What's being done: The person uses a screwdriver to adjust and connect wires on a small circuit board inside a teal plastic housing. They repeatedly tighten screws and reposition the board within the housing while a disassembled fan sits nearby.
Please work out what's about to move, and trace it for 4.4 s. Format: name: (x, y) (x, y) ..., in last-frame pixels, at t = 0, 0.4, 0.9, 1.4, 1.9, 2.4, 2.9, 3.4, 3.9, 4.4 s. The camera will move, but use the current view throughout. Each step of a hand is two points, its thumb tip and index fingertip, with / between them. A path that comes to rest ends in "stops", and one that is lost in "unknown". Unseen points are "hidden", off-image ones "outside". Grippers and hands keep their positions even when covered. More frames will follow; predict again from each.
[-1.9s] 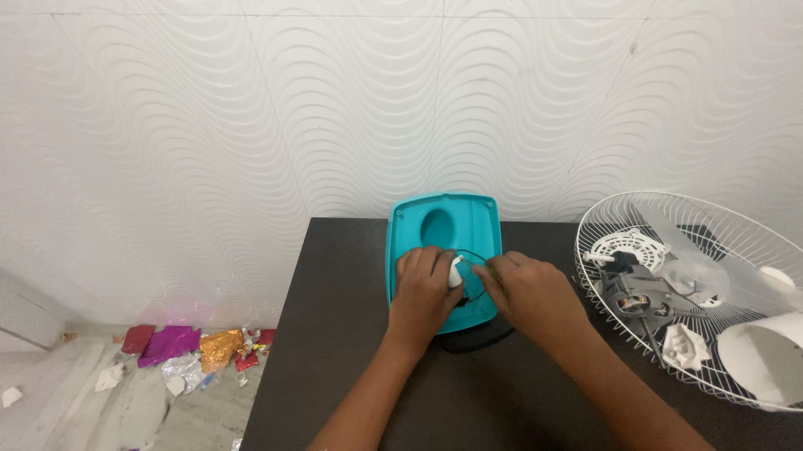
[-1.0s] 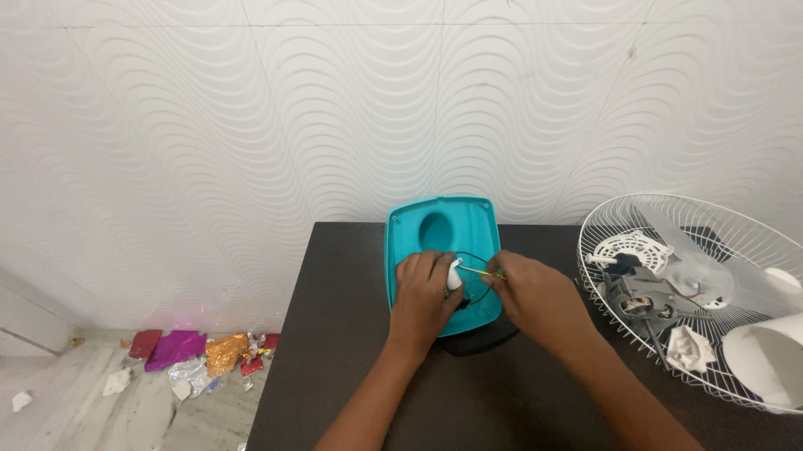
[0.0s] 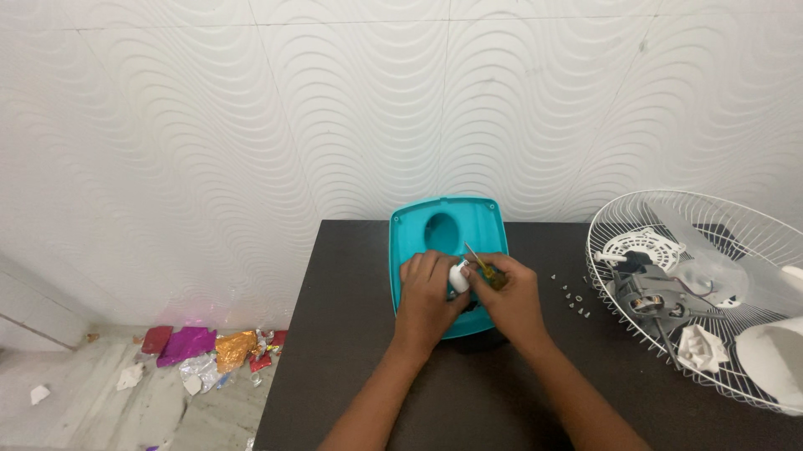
yellow-handled screwdriver: (488, 271) (476, 266) (472, 267) (495, 279) (557, 328) (583, 262) (548, 269) (549, 248) (531, 300) (504, 315)
white cylindrical capacitor: (458, 279) (458, 277) (460, 276) (472, 282) (509, 304) (540, 323) (550, 358) (543, 341) (441, 226) (459, 255)
left hand: (465, 291)/(458, 263) (469, 289)/(457, 257) (468, 288)/(460, 257) (481, 295)/(478, 267) (521, 317)/(514, 280) (542, 329)/(537, 302) (562, 376)/(558, 341) (552, 353)/(547, 315) (437, 233)/(439, 188) (450, 276)/(474, 249)
right hand: (465, 270)/(468, 257) (468, 266)/(470, 257) (469, 270)/(470, 258) (486, 283)/(496, 274) (545, 322)/(546, 295) (574, 269)/(575, 261) (569, 260)/(564, 261) (559, 256)/(554, 242) (512, 288)/(512, 276) (483, 305)/(490, 291)

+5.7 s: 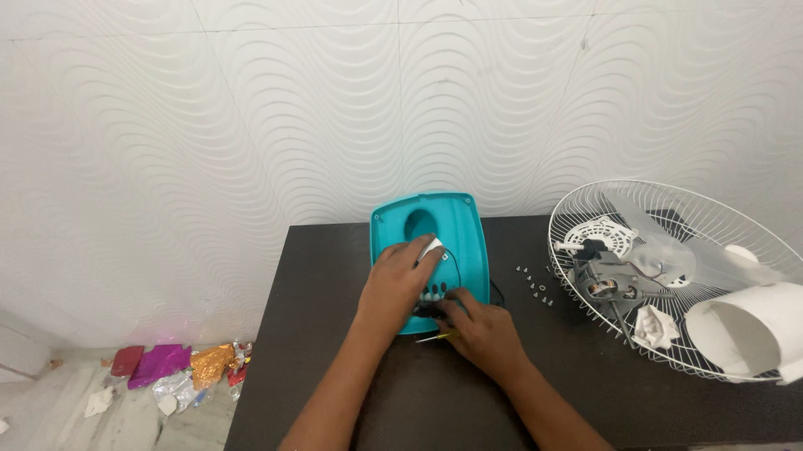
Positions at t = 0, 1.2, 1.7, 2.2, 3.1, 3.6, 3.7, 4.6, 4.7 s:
yellow-handled screwdriver: (445, 335) (559, 316) (505, 299) (435, 306) (451, 284) (487, 238) (481, 249) (432, 274) (435, 311)
white cylindrical capacitor: (433, 248) (437, 292) (437, 292) (425, 298) (434, 289) (453, 252) (448, 249) (401, 266) (385, 255)
left hand: (423, 270)/(438, 246) (280, 269)/(311, 244) (342, 249)/(344, 233) (366, 269)/(376, 256) (366, 269)/(378, 257) (376, 273)/(381, 259) (380, 277)/(379, 256) (401, 276)/(388, 254) (389, 268)/(364, 241)
right hand: (439, 323)/(443, 303) (571, 281)/(545, 254) (480, 293)/(476, 283) (439, 308)/(426, 290) (446, 295)/(443, 276) (465, 238)/(450, 247) (453, 259)/(450, 245) (412, 279)/(409, 288) (410, 326)/(412, 330)

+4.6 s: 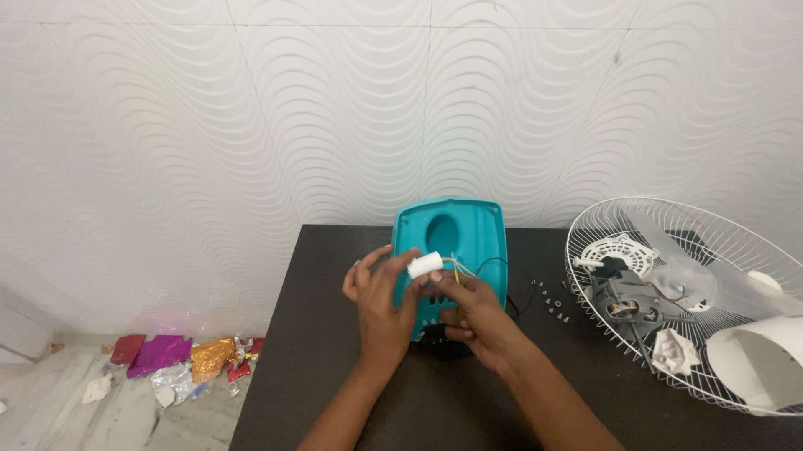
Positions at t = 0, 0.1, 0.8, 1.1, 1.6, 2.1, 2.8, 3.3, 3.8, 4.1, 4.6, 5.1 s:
yellow-handled screwdriver: (455, 274) (456, 311) (517, 267) (516, 280) (514, 284) (515, 280) (519, 283) (526, 284) (574, 264) (547, 262) (530, 259) (545, 246)
white cylindrical capacitor: (425, 264) (412, 253) (447, 248) (449, 257) (452, 260) (451, 264) (448, 264) stops
left hand: (425, 275)/(413, 252) (415, 266)/(391, 237) (457, 252)/(445, 231) (469, 272)/(454, 244) (465, 275)/(456, 236) (461, 280)/(452, 246) (455, 278)/(452, 245) (452, 277)/(449, 245) stops
right hand: (436, 278)/(431, 287) (432, 326)/(431, 330) (489, 258)/(497, 250) (496, 267)/(496, 249) (496, 271)/(497, 251) (496, 267)/(498, 250) (499, 268)/(500, 250) (503, 270)/(507, 249) (569, 272)/(575, 263) (553, 271)/(557, 269) (541, 272)/(542, 266) (550, 258)/(548, 254)

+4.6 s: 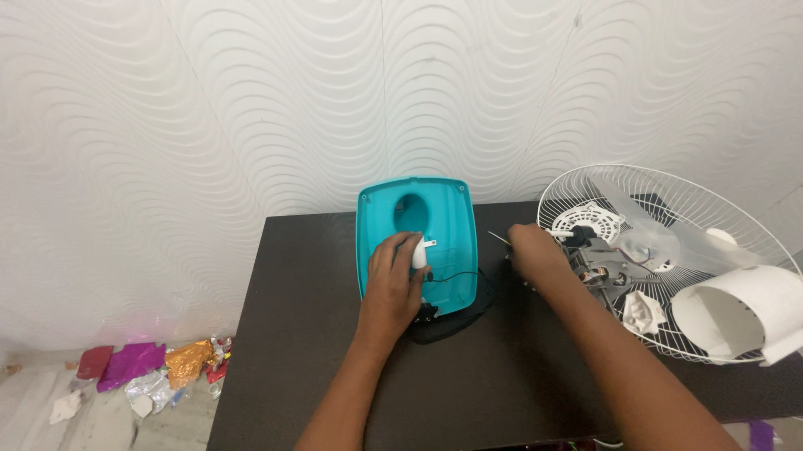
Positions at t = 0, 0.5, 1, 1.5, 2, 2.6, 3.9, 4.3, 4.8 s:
yellow-handled screwdriver: (504, 242) (518, 228) (502, 245) (516, 231) (467, 261) (484, 254) (474, 256) (469, 255) (467, 253)
small metal screw: hidden hidden hidden (489, 227) (435, 256) (448, 251) (438, 253) (439, 248) (436, 246)
right hand: (515, 254)/(517, 248) (523, 239)/(522, 235) (509, 256)/(514, 249) (489, 227)/(493, 218) (435, 262)/(435, 253) (450, 252)/(452, 244) (441, 258)/(453, 235) (443, 253)/(443, 244) (442, 247)/(442, 243)

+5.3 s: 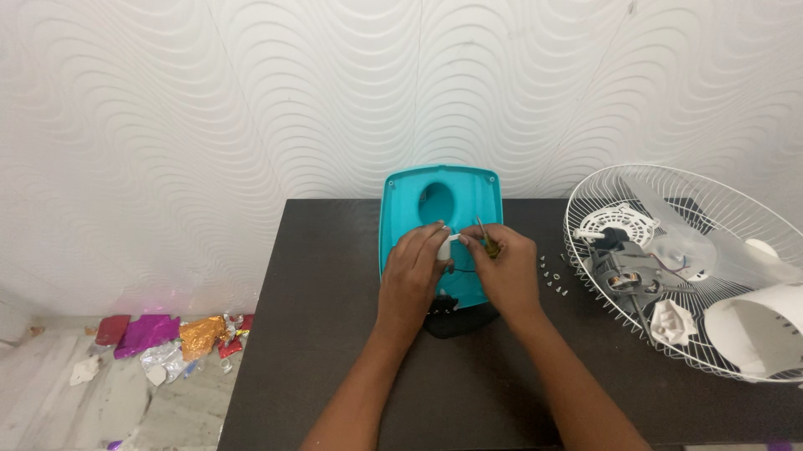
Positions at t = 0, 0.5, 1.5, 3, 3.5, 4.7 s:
yellow-handled screwdriver: (489, 244) (489, 229) (490, 237) (476, 242) (475, 237) (473, 233)
left hand: (451, 262)/(446, 229) (455, 263)/(445, 226) (451, 261)/(440, 226) (451, 259)/(441, 225) (450, 258)/(438, 224) (444, 257)/(433, 221)
right hand: (464, 237)/(466, 234) (461, 235)/(472, 226) (490, 248)/(492, 232) (475, 250)/(485, 243) (476, 247)/(491, 241) (478, 244)/(489, 225)

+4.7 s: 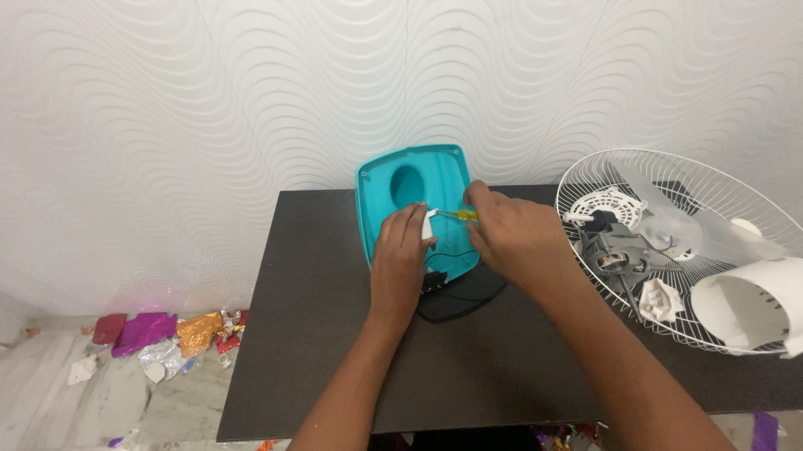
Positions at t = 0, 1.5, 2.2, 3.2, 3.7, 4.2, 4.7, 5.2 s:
yellow-handled screwdriver: (463, 215) (462, 214) (459, 214) (456, 213) (448, 215) (440, 214) (443, 216) (447, 218)
left hand: (436, 241)/(423, 205) (436, 241)/(425, 205) (436, 241)/(424, 203) (422, 230)/(385, 211) (418, 221)/(389, 220) stops
right hand: (468, 226)/(479, 207) (466, 216)/(480, 207) (460, 223)/(476, 210) (455, 222)/(486, 228) (453, 220)/(486, 226) (439, 225)/(461, 225) (464, 224)/(462, 218) (449, 226)/(471, 224)

